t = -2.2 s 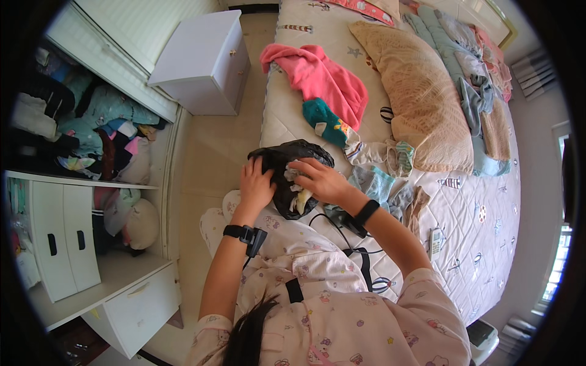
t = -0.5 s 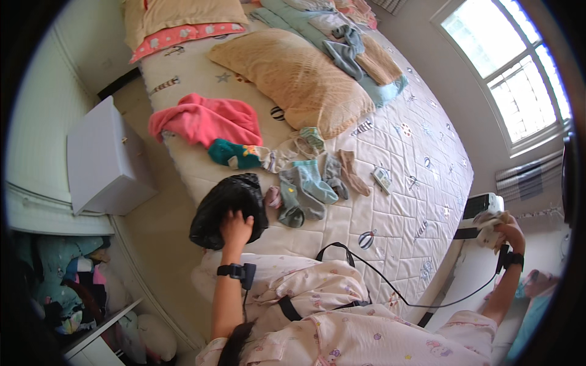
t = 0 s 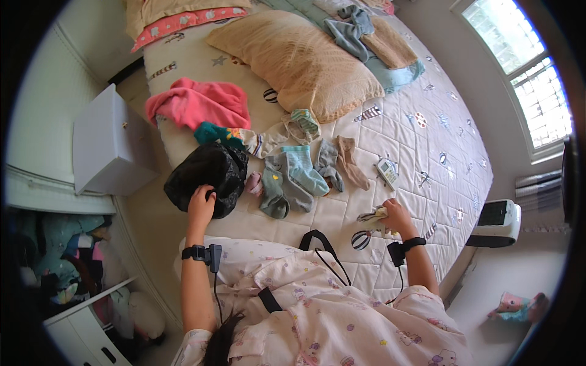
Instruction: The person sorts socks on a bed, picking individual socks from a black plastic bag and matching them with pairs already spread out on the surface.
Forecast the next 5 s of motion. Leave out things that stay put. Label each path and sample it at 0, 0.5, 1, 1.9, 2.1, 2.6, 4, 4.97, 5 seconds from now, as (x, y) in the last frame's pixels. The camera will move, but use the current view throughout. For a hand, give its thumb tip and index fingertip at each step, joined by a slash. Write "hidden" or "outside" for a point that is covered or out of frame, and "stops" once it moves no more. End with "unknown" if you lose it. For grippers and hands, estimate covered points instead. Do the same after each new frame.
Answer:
bunch of socks: (377, 221) (373, 198) hidden hidden hidden hidden hidden hidden hidden
cream sock: hidden (376, 197) (370, 214) (221, 245) (234, 248) (325, 206) (366, 152) stops
yellow sock: hidden hidden hidden (370, 219) (370, 219) hidden (375, 200) (247, 249) (240, 250)
left hand: (214, 194)/(211, 189) (259, 204)/(264, 196) (265, 222)/(271, 213) (203, 250)/(208, 220) (202, 253)/(214, 219) (246, 217)/(255, 213) (263, 205)/(261, 200) (221, 226)/(226, 229) (214, 229)/(217, 233)
right hand: (383, 220)/(384, 209) (359, 217)/(360, 202) (375, 216)/(370, 205) (294, 233)/(285, 224) (275, 256)/(259, 232) (343, 201)/(338, 197) (381, 200)/(383, 192) (269, 223)/(241, 230) (272, 221)/(238, 228)

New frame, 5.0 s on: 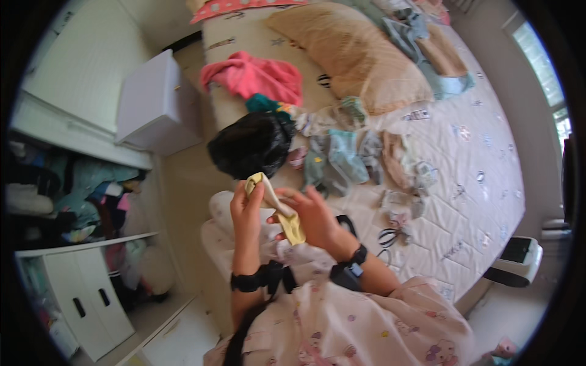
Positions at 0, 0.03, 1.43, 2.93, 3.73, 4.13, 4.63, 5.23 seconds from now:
yellow sock: (278, 209) (270, 209) (347, 199) (381, 191) (366, 197) stops
light gray sock: hidden hidden hidden (419, 188) (419, 188) (421, 172) (310, 206) (304, 200)
left hand: (258, 184)/(262, 189) (251, 186)/(253, 191) (277, 197)/(281, 184) (264, 189)/(267, 183) (268, 188)/(270, 182) (271, 188)/(275, 182) (300, 198)/(301, 185) (288, 195)/(284, 191)
right hand: (305, 190)/(276, 193) (308, 188)/(274, 191) (374, 183)/(358, 177) (363, 209)/(364, 199) (390, 203)/(390, 197) (409, 182)/(411, 179) (315, 185)/(304, 190) (315, 175)/(308, 184)

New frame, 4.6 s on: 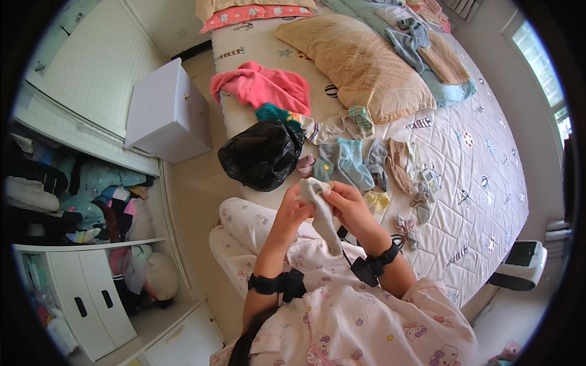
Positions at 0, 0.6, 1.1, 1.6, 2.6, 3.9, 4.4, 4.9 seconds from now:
light gray sock: (320, 210) (314, 205) (319, 203) (328, 199) (402, 201) stops
beige dotted sock: (405, 222) (405, 222) (405, 222) (405, 222) (391, 211) (323, 188) (293, 207) (294, 213)
left hand: (311, 201)/(312, 189) (299, 200)/(295, 195) (311, 219)/(313, 207) (311, 205)/(307, 199) (274, 192)/(280, 190) (332, 215)/(323, 200) (279, 210)/(272, 211) (287, 216)/(288, 216)
right hand: (326, 189)/(315, 194) (325, 181)/(318, 189) (334, 176)/(330, 177) (355, 182)/(348, 178) (387, 215)/(390, 204) (324, 197)/(329, 178) (293, 209)/(294, 191) (308, 193)/(293, 193)

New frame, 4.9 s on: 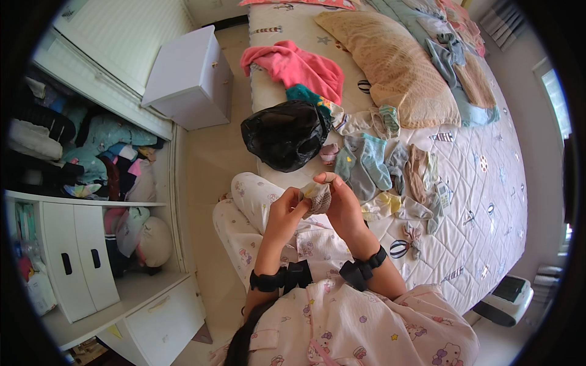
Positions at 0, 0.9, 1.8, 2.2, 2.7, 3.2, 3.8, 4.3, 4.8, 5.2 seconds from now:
beige dotted sock: (316, 198) (316, 205) (300, 201) (297, 204) (315, 196) (319, 196) (334, 163) (312, 171) stops
left hand: (307, 200)/(306, 201) (281, 193)/(291, 194) (255, 196)/(285, 185) (267, 192)/(287, 187) (299, 202)/(296, 184) (296, 202)/(295, 188) (276, 182)/(277, 178) (277, 180)/(279, 177) (292, 177)/(292, 174) (299, 179)/(301, 176)
right hand: (336, 180)/(319, 177) (351, 175)/(342, 176) (338, 181)/(326, 181) (322, 191)/(315, 190) (337, 181)/(327, 181) (345, 180)/(334, 180) (349, 161)/(342, 160) (324, 198)/(319, 190) (416, 216)/(418, 209) (425, 224)/(437, 222)

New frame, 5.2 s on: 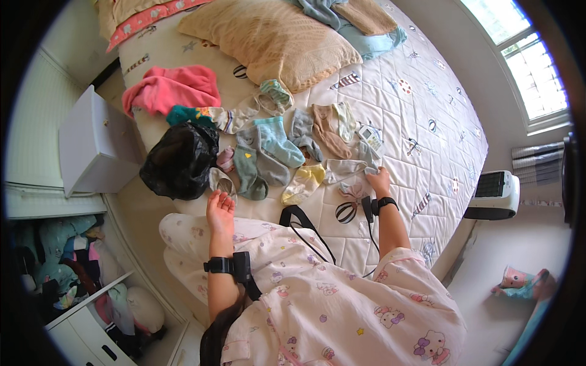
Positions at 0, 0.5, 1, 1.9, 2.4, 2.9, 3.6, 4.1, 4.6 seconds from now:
pale blue frilly sock: (370, 159) (383, 149) (181, 238) (170, 263) (174, 246) (179, 233) (173, 253) (170, 265) (164, 262)
left hand: (215, 196)/(216, 192) (235, 189)/(245, 179) (168, 236)/(171, 223) (159, 251)/(155, 248) (189, 234)/(175, 225) (197, 230)/(183, 224) (178, 243)/(170, 240) (164, 266)/(150, 242) (171, 260)/(145, 245)
right hand: (369, 173)/(381, 166) (379, 157)/(384, 150) (229, 221)/(209, 204) (181, 215)/(175, 230) (193, 238)/(186, 228) (199, 223)/(177, 209) (195, 242)/(176, 229) (186, 242)/(175, 232) (185, 238)/(184, 233)

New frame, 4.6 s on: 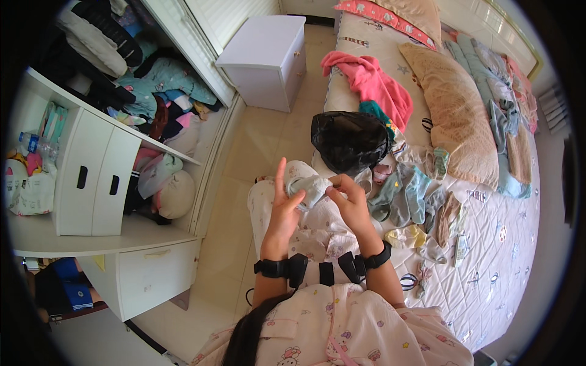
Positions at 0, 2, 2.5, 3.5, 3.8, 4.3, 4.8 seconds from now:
pale blue frilly sock: (309, 190) (292, 180) (307, 190) (313, 221) (322, 218) (320, 223) (316, 209)
left hand: (305, 194)/(285, 162) (288, 200)/(254, 163) (285, 198)/(272, 167) (302, 210)/(305, 185) (307, 206)/(307, 189) (307, 208)/(309, 195) (303, 214)/(304, 197)
right hand: (327, 191)/(328, 187) (324, 197)/(333, 176) (334, 200)/(332, 199) (324, 201)/(323, 194) (334, 196)/(332, 192) (336, 197)/(334, 194) (337, 196)/(339, 191)

